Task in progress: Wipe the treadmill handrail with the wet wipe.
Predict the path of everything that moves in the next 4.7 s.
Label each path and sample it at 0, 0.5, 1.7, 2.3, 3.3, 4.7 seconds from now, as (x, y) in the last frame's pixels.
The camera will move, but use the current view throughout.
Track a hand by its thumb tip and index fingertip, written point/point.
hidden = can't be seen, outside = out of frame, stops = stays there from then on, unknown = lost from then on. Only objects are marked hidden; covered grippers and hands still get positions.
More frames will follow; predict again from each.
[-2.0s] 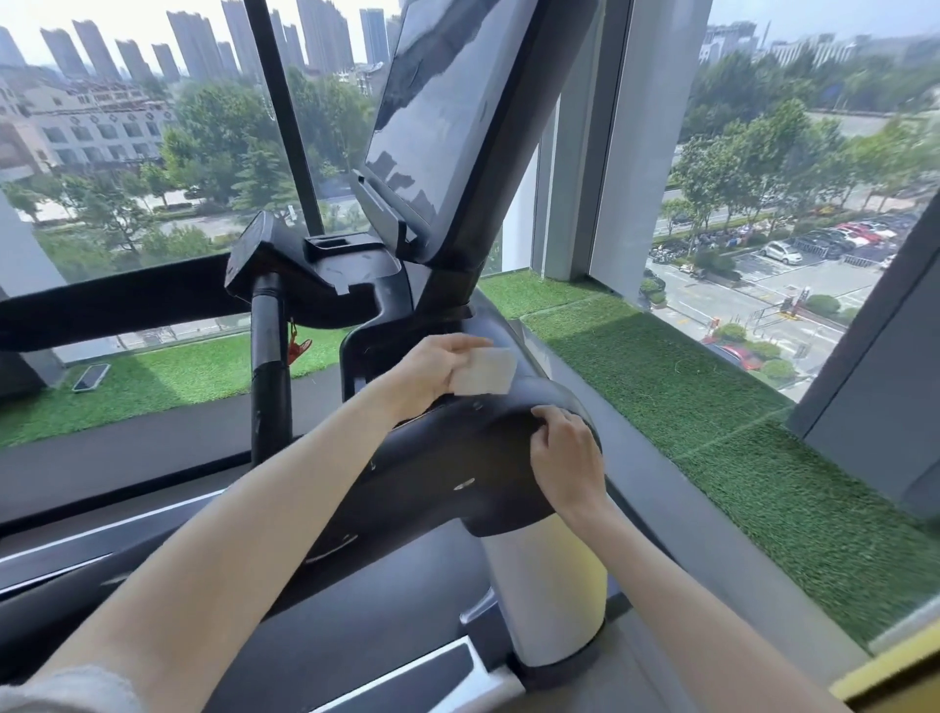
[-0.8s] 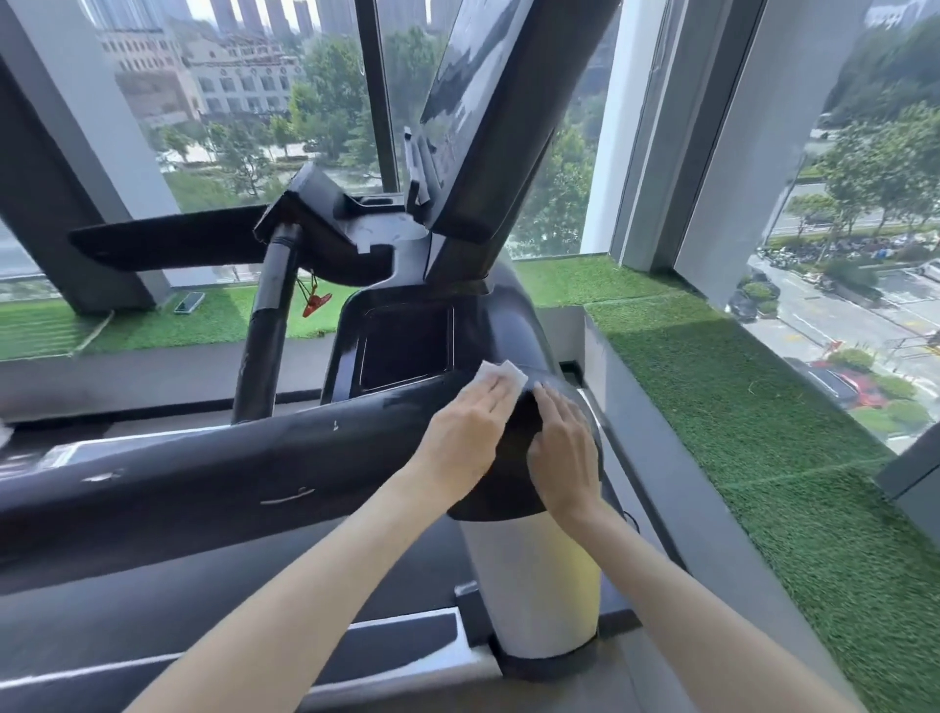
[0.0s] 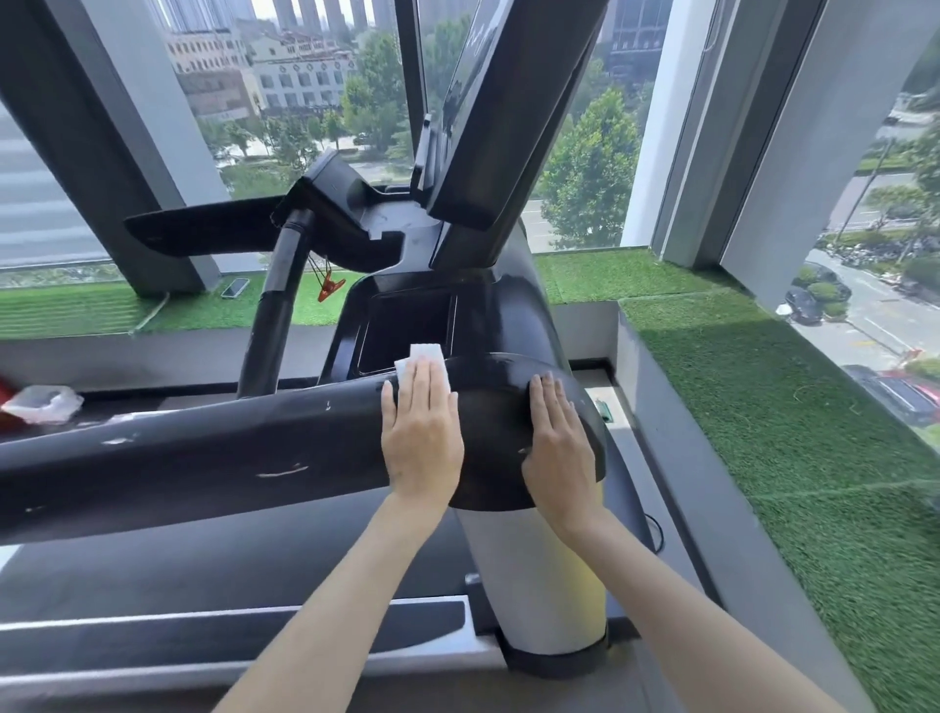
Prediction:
white wet wipe: (421, 365) (425, 380) (340, 398) (325, 398) (363, 390) hidden
left hand: (449, 395)/(427, 363) (444, 418)/(428, 375) (373, 439)/(350, 396) (359, 439)/(336, 392) (393, 410)/(365, 376) (560, 388)/(564, 347)
right hand: (554, 464)/(541, 390) (543, 449)/(540, 379) (462, 477)/(426, 406) (461, 479)/(428, 408) (535, 459)/(538, 386) (613, 502)/(614, 446)

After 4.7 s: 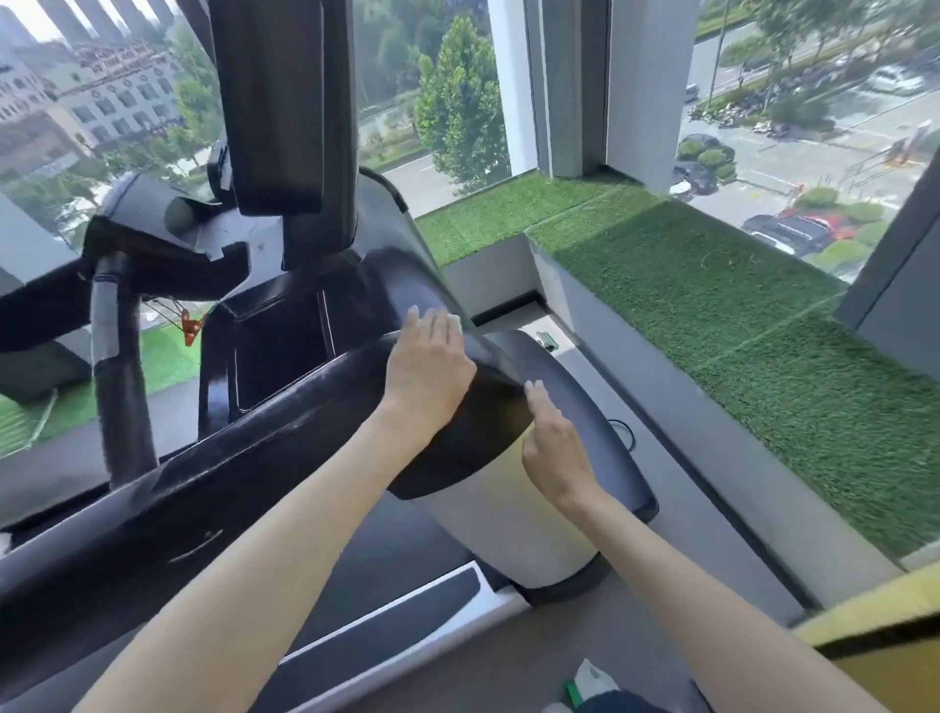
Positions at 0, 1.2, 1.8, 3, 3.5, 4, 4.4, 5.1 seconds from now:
white wet wipe: hidden hidden hidden (467, 383) (358, 412) (225, 484) (160, 522) (160, 560)
left hand: (455, 347)/(447, 305) (513, 369)/(501, 377) (532, 426)/(554, 394) (468, 421)/(480, 379) (376, 441)/(358, 402) (256, 493)/(204, 476) (196, 527)/(139, 515) (195, 553)/(134, 563)
right hand: (546, 436)/(532, 382) (540, 460)/(532, 408) (557, 480)/(539, 432) (517, 469)/(497, 393) (481, 493)/(452, 422) (437, 492)/(397, 428) (413, 499)/(365, 438) (362, 533)/(297, 488)

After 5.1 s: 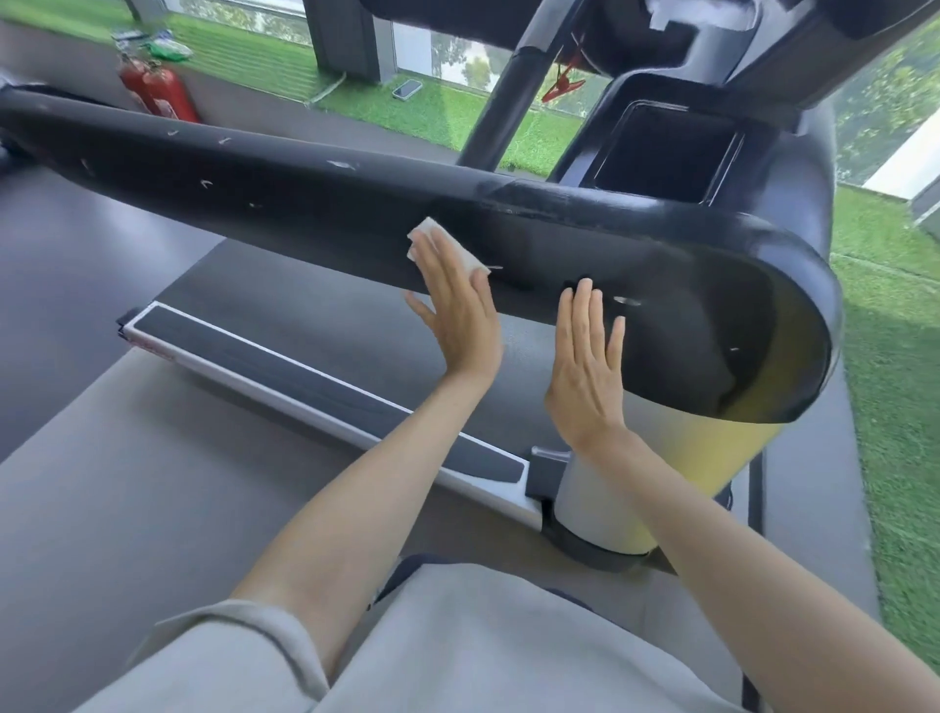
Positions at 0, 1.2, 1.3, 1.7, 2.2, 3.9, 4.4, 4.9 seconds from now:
white wet wipe: (445, 250) (490, 289) (500, 285) (478, 279) (415, 265) hidden hidden hidden
left hand: (469, 267)/(429, 235) (517, 310)/(480, 271) (519, 313)/(495, 266) (502, 291)/(455, 260) (365, 229)/(406, 223) unknown
right hand: (583, 369)/(577, 289) (588, 367)/(577, 292) (590, 369)/(577, 291) (585, 363)/(577, 291) (583, 363)/(579, 292) (641, 403)/(650, 341) (660, 408)/(663, 344) (662, 412)/(665, 344)

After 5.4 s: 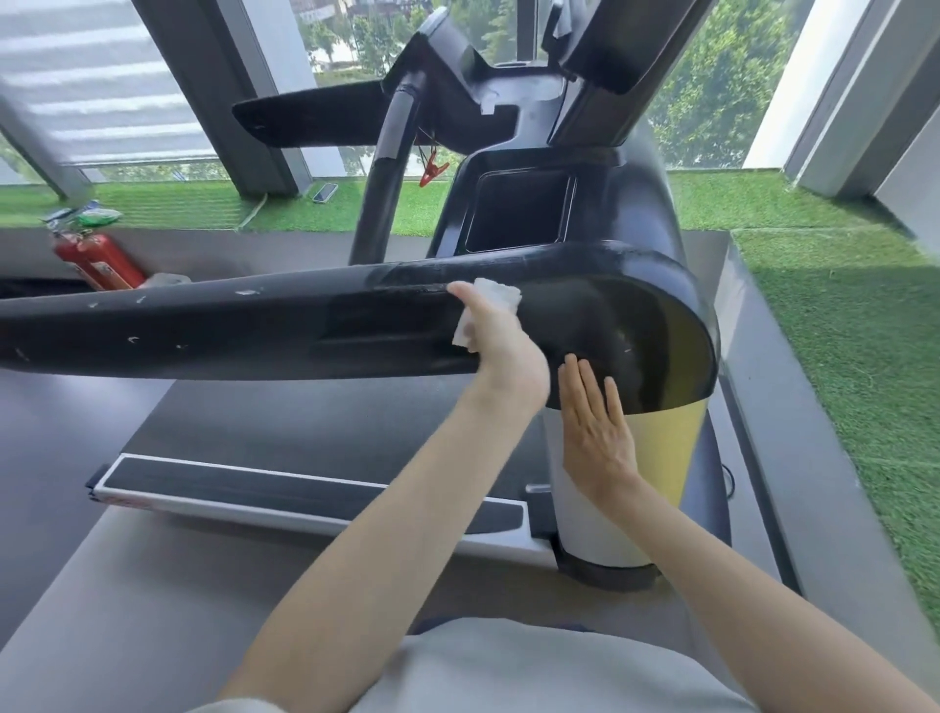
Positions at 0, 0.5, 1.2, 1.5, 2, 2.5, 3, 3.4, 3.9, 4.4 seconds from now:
white wet wipe: (489, 309) (511, 321) (615, 296) (630, 316) (674, 342) (664, 374) (623, 398) (594, 416) (577, 400) (573, 383)
left hand: (463, 279)/(493, 297) (520, 378)/(504, 304) (584, 348)/(629, 308) (588, 358)/(643, 335) (621, 370)/(683, 361) (613, 387)/(670, 392) (582, 413)/(635, 423) (548, 405)/(601, 417) (531, 437)/(578, 415) (581, 447)/(573, 362)
right hand: (585, 421)/(573, 361) (587, 418)/(571, 362) (558, 431)/(592, 369) (550, 427)/(606, 392) (545, 429)/(608, 394) (548, 438)/(602, 399) (595, 468)/(652, 425) (587, 454)/(643, 404) (575, 451)/(617, 385) (610, 416)/(603, 353)

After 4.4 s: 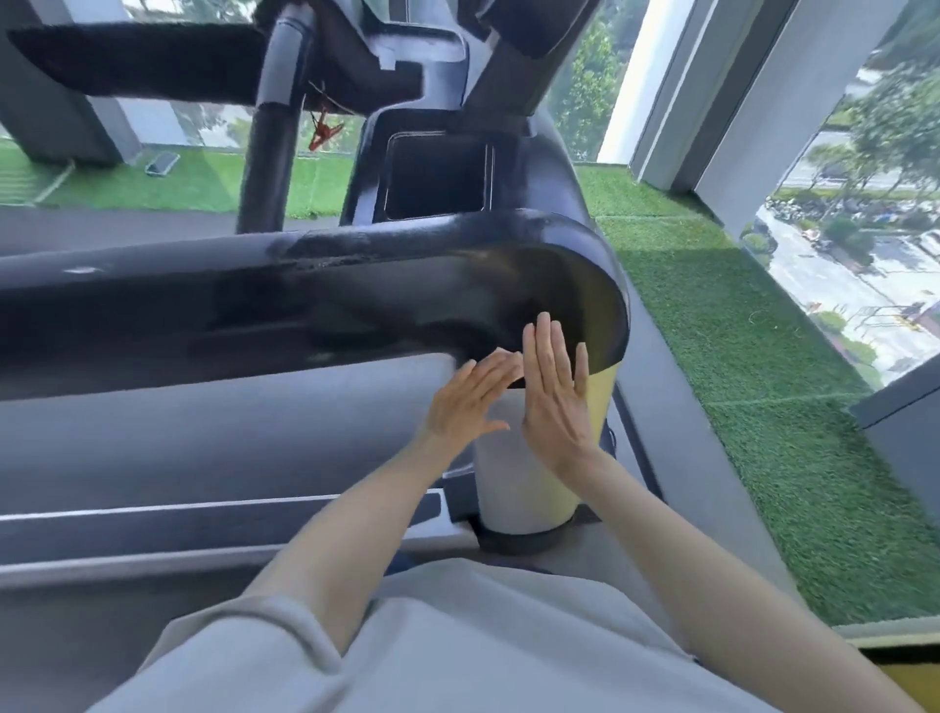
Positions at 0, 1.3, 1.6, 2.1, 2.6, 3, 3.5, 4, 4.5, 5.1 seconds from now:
white wet wipe: (502, 359) hidden hidden hidden (44, 322) (137, 305) (203, 307) (139, 298) (207, 306) outside
left hand: (512, 423)/(503, 337) (347, 329)/(351, 376) (239, 301)/(299, 354) unknown
right hand: (546, 387)/(537, 324) (504, 364)/(467, 302) (445, 367)/(407, 295) (255, 370)/(195, 282) (234, 314)/(218, 256) (283, 276)/(207, 236) (286, 269)/(189, 188) (293, 269)/(197, 184) (263, 247)/(188, 188) (99, 286)/outside

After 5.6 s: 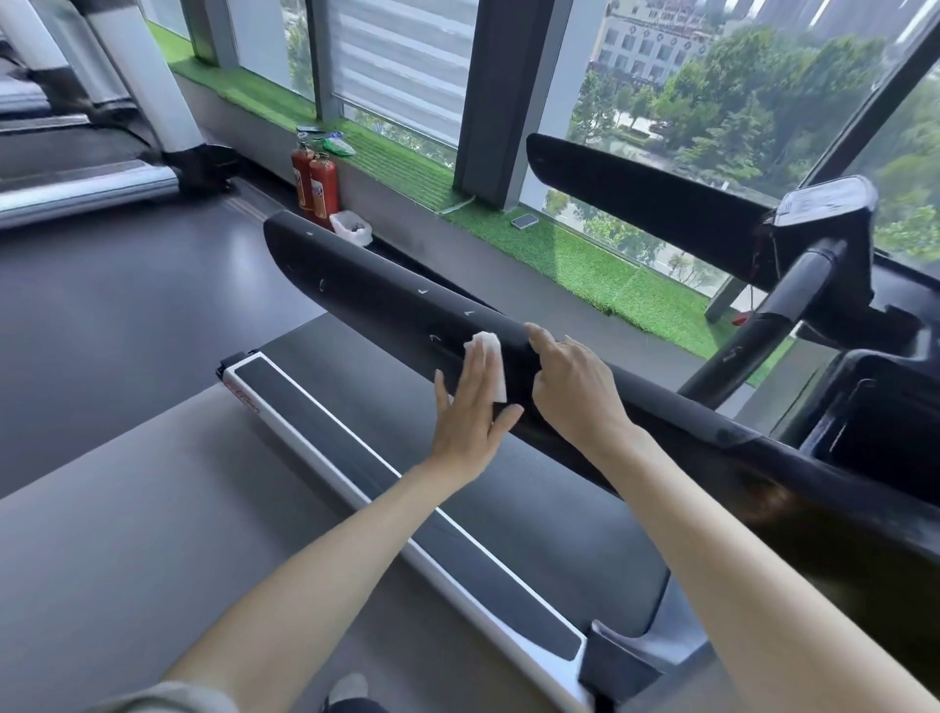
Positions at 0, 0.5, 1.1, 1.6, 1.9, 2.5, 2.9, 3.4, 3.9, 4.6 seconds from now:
white wet wipe: (488, 360) (459, 350) (416, 338) (463, 374) (430, 365) (429, 373) (421, 354) (389, 303) (423, 322) (391, 304)
left hand: (516, 396)/(482, 340) (503, 377)/(455, 333) (448, 329)/(417, 323) (429, 332)/(461, 369) (382, 340)/(420, 365) (372, 352)/(420, 368) (361, 324)/(399, 350) (421, 326)/(393, 295) (432, 357)/(421, 306) (378, 354)/(379, 285)
right hand: (558, 361)/(534, 314) (556, 361)/(537, 344) (554, 358)/(534, 345) (555, 356)/(532, 337) (555, 356)/(533, 337) (553, 357)/(531, 337) (533, 379)/(524, 372) (483, 321)/(458, 297) (474, 342)/(456, 306) (472, 329)/(449, 317)

